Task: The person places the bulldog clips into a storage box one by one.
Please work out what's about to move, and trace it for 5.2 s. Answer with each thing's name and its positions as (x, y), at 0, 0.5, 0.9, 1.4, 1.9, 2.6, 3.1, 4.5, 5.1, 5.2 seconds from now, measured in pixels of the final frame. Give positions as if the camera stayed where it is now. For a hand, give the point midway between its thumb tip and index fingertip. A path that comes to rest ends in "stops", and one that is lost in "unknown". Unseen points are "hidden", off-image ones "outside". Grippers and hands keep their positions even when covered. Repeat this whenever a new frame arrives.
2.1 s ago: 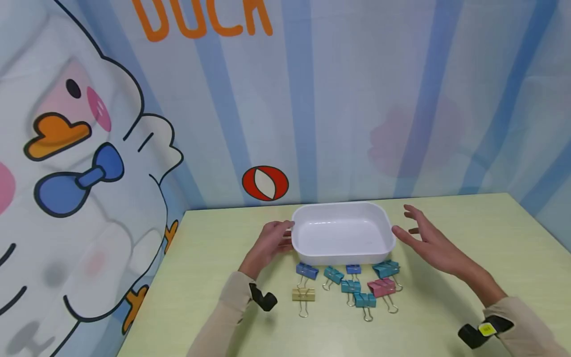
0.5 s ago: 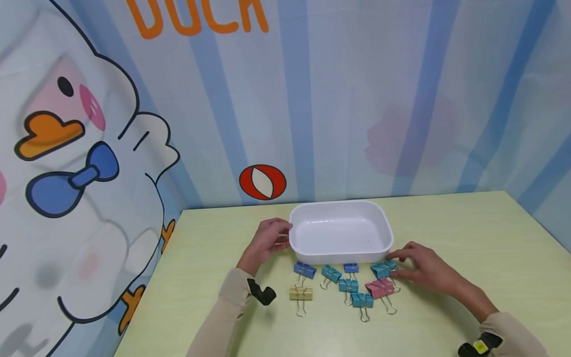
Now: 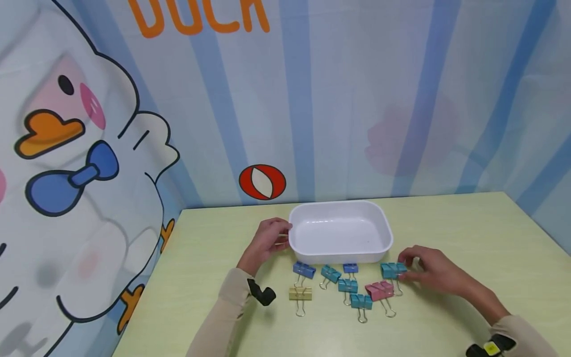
large teal binder clip: (393, 271) (409, 254) (402, 225) (369, 206) (333, 246) stops
pink binder clip: (379, 291) (379, 291) (379, 291) (379, 291) (379, 291) (379, 291) (379, 291) (380, 227) (364, 202) (356, 222)
right hand: (388, 263) (403, 248) (398, 222) (371, 195) (372, 223) (376, 280) (369, 283) (374, 226) (361, 199) (359, 197)

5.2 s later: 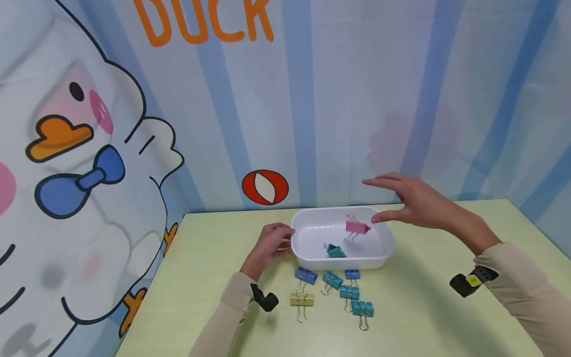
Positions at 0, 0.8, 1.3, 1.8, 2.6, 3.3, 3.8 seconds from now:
pink binder clip: (358, 227) (370, 249) stops
teal binder clip: (363, 308) (363, 308) (363, 308) (362, 306) (361, 305) (369, 296) (361, 245)
right hand: (361, 202) (353, 245) (352, 288) (348, 295) (356, 297) (364, 291) (359, 245)

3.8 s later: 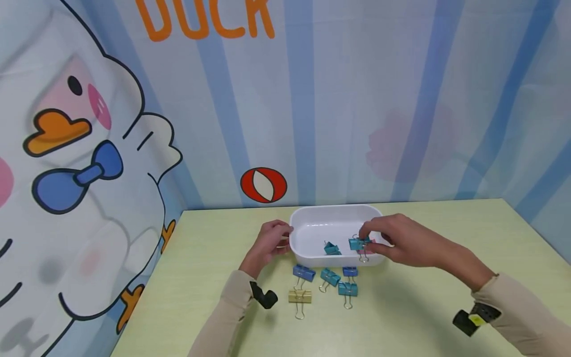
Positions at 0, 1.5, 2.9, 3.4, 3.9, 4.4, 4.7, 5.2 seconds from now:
teal binder clip: (360, 243) (343, 247) stops
teal binder clip: (348, 290) (348, 290) (349, 290) (352, 280) (355, 239) (356, 209) (344, 240) (320, 235)
right hand: (357, 243) (347, 278) (344, 284) (348, 277) (353, 239) (353, 212) (350, 203) (348, 226)

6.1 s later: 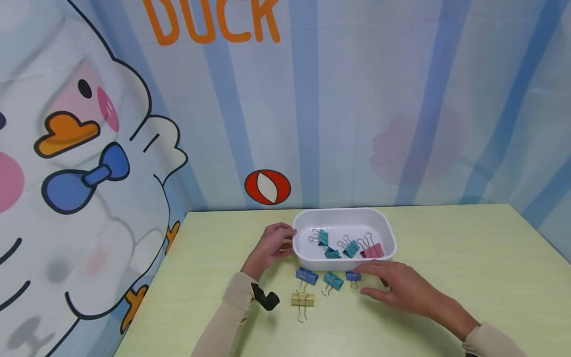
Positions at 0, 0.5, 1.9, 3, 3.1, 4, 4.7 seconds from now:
small blue binder clip: (353, 276) (353, 276) (357, 289) (347, 215) (347, 210) hidden (350, 256)
right hand: (352, 274) (350, 274) (351, 283) (344, 217) (343, 214) (330, 263) (329, 277)

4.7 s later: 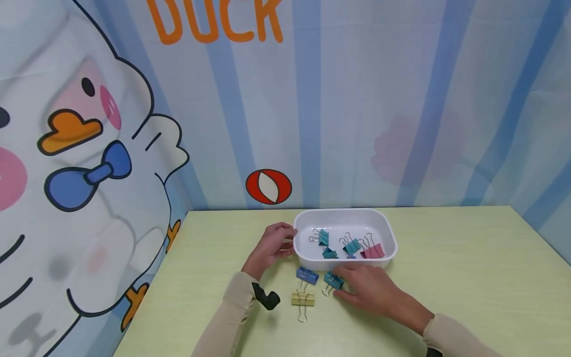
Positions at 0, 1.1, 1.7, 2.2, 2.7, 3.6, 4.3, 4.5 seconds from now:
teal binder clip: (334, 281) (331, 274) (324, 222) (318, 217) (312, 241) stops
right hand: (329, 277) (328, 270) (324, 223) (315, 212) (306, 262) (303, 293) (306, 293) (308, 288)

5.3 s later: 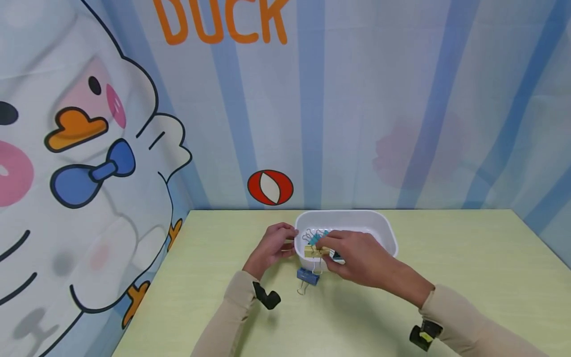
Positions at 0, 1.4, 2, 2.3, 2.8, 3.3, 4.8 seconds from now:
larger blue binder clip: (308, 277) (308, 277) (308, 277) (308, 277) (306, 277) (307, 289) (332, 210)
right hand: (317, 250) (317, 215) (306, 269) (307, 277) (307, 276) (309, 283) (330, 214)

